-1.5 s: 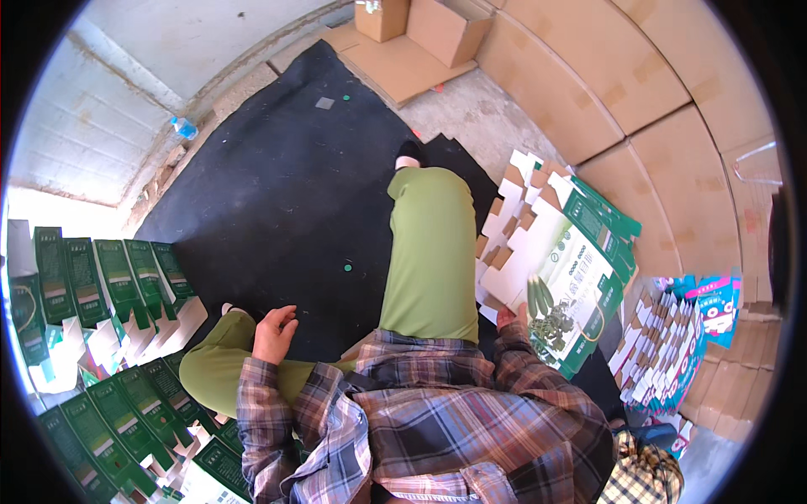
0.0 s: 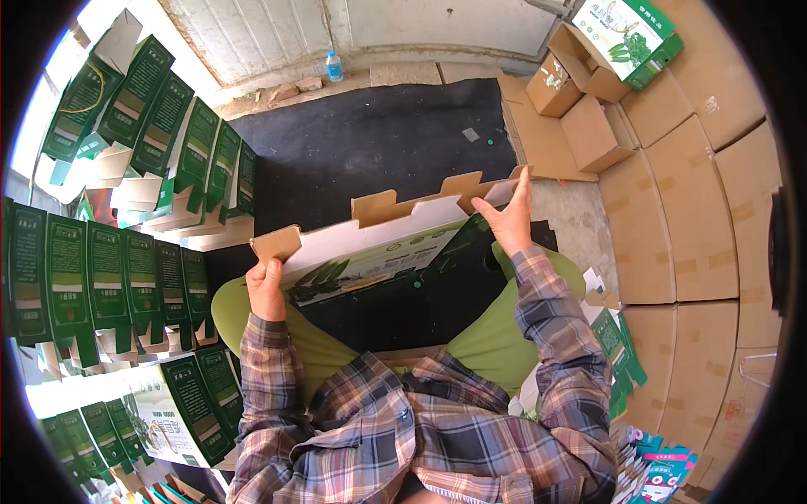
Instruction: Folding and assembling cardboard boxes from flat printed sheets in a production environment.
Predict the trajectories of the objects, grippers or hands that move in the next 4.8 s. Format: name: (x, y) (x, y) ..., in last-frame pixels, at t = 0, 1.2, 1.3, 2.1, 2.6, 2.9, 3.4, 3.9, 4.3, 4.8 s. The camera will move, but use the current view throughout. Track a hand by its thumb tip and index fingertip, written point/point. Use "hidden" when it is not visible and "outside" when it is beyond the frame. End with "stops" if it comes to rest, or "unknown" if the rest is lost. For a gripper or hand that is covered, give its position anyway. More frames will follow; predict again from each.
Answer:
green and white radish gift box: (388, 242) (390, 243) (392, 243) (386, 242) (387, 235) (387, 235) (388, 237) (396, 249) (395, 206) (402, 244)
left hand: (277, 257)/(286, 246) (304, 226)/(304, 196) (308, 229)/(309, 206) (305, 256)/(291, 233) (338, 254)/(315, 220) (354, 272)/(350, 241) (357, 277)/(349, 245) (306, 241)/(324, 252) (275, 230)/(293, 225) (310, 247)/(317, 244)
right hand: (477, 196)/(525, 166) (513, 239)/(510, 202) (514, 239)/(511, 202) (468, 237)/(465, 220) (460, 233)/(461, 210) (453, 258)/(448, 220) (454, 259)/(451, 229) (487, 220)/(478, 230) (506, 201)/(495, 204) (481, 242)/(476, 243)

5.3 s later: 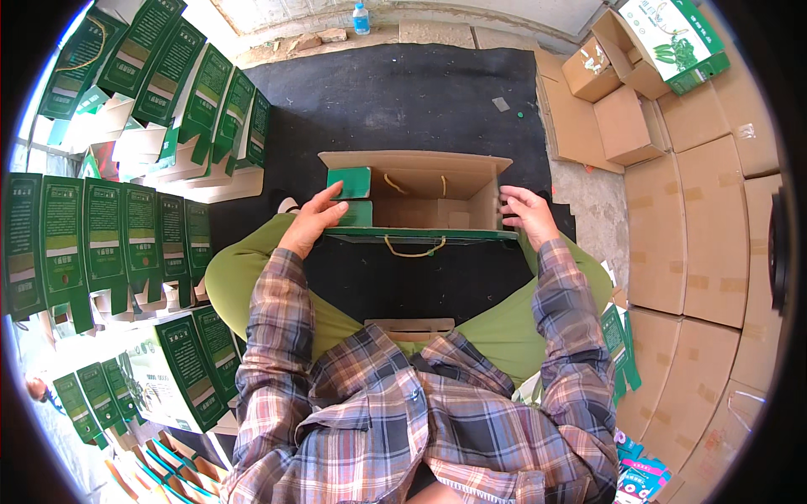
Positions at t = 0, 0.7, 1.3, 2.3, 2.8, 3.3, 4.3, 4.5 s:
green and white radish gift box: (419, 199) (412, 201) (415, 202) (191, 228) (120, 429) (146, 385) stops
green and white radish gift box: (615, 343) (615, 343) (615, 343) (615, 343) (615, 343) (615, 343) (589, 373) (590, 365)
left hand: (344, 204)/(338, 182) (347, 208)/(345, 182) (373, 236)/(378, 193) (167, 333)/(159, 306) (147, 488)/(142, 473) (143, 434)/(144, 420) (331, 225)/(339, 213) (330, 235)/(339, 224)
right hand: (510, 194)/(503, 186) (475, 238)/(475, 195) (476, 238)/(471, 197) (605, 199)/(606, 185) (581, 261)/(583, 258) (557, 313)/(558, 311) (523, 385)/(515, 384) (533, 386)/(525, 381)

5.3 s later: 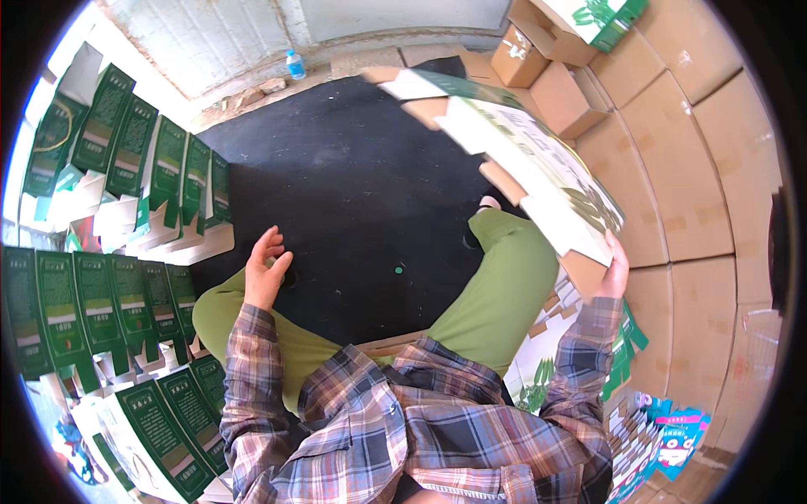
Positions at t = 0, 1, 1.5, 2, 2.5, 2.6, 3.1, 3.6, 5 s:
green and white radish gift box: (517, 161) (355, 225) (364, 224) (358, 215) (347, 223) (349, 222) (356, 224) (359, 232) (370, 216)
left hand: (286, 254)/(274, 227) (269, 252)/(264, 250) (265, 261)/(262, 252) (274, 250)/(258, 235) (295, 250)/(261, 218) (298, 251)/(266, 218) (310, 264)/(320, 253) (292, 252)/(284, 243) (272, 240)/(273, 231)
right hand: (613, 227)/(596, 217) (452, 157)/(497, 134) (466, 159)/(487, 132) (473, 180)/(462, 143) (459, 184)/(445, 142) (451, 187)/(424, 159) (427, 176)/(424, 154) (423, 209)/(426, 170) (466, 172)/(459, 181)

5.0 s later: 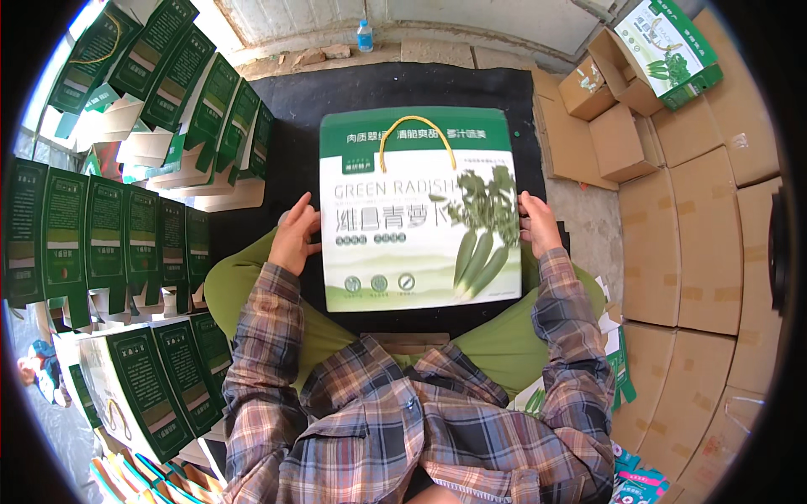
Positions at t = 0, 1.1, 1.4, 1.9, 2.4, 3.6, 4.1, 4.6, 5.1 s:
green and white radish gift box: (420, 209) (414, 219) (410, 216) (411, 213) (409, 212) (407, 216) (166, 187) (80, 433) (100, 408)
left hand: (313, 210)/(313, 200) (329, 214)/(317, 172) (315, 219)/(322, 182) (352, 229)/(338, 180) (348, 219)/(337, 197) (387, 258)/(388, 220) (217, 287)/(208, 253) unknown
right hand: (523, 191)/(512, 197) (494, 210)/(503, 189) (493, 213)/(499, 184) (487, 211)/(495, 182) (483, 197)/(489, 187) (475, 249)/(473, 201) (582, 203)/(584, 187) (579, 198)/(578, 188) (589, 203)/(589, 194)

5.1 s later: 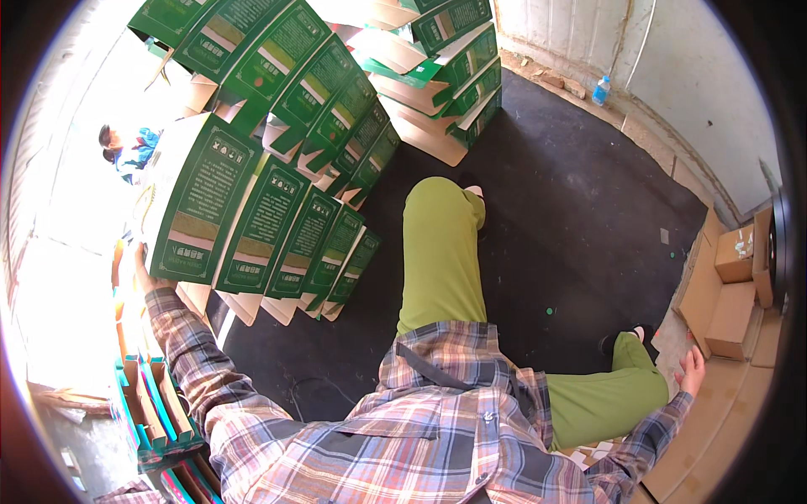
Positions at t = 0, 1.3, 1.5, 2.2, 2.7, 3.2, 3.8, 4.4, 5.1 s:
green and white radish gift box: (195, 202) (318, 188) stops
green and white radish gift box: hidden (548, 483) (549, 482) (674, 410) (623, 272) (608, 274) (610, 243) (602, 259) (580, 260)
left hand: (138, 243)/(153, 234) (504, 233)/(513, 230) (506, 236)/(513, 233) (523, 234)/(535, 214) (524, 195)/(528, 183) (533, 227)/(535, 219) (501, 172)/(499, 162) (553, 208)/(561, 179) (548, 212)/(534, 161)
right hand: (690, 347)/(694, 341) (522, 466)/(516, 461) (524, 473)/(522, 462) (658, 467)/(660, 456) (691, 341)/(682, 337) (652, 289)/(692, 304) (665, 321)/(688, 295) (655, 335)/(672, 312) (627, 309)/(636, 298)

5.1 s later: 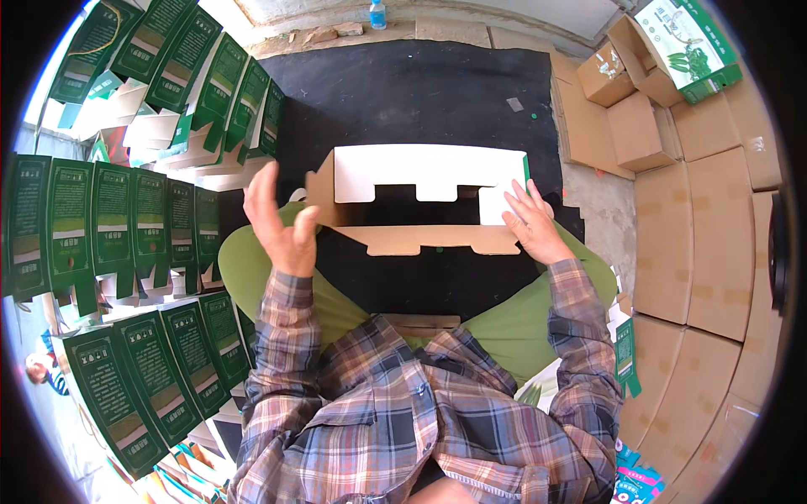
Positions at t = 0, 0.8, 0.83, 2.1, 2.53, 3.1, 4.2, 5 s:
green and white radish gift box: (422, 199) (427, 192) (427, 193) (424, 187) (435, 215) (432, 188) (434, 189) (434, 195)
left hand: (332, 202)/(286, 163) (391, 230)/(391, 198) (391, 231)/(391, 200) (298, 176)/(323, 170) (341, 197)/(346, 193) (368, 205)/(359, 183) (384, 222)/(391, 184) (405, 231)/(410, 190)
right hand: (503, 215)/(509, 193) (491, 230)/(487, 195) (491, 230)/(486, 197) (527, 193)/(520, 190) (513, 216)/(509, 215) (512, 186)/(509, 182) (502, 216)/(491, 187) (488, 231)/(488, 185)

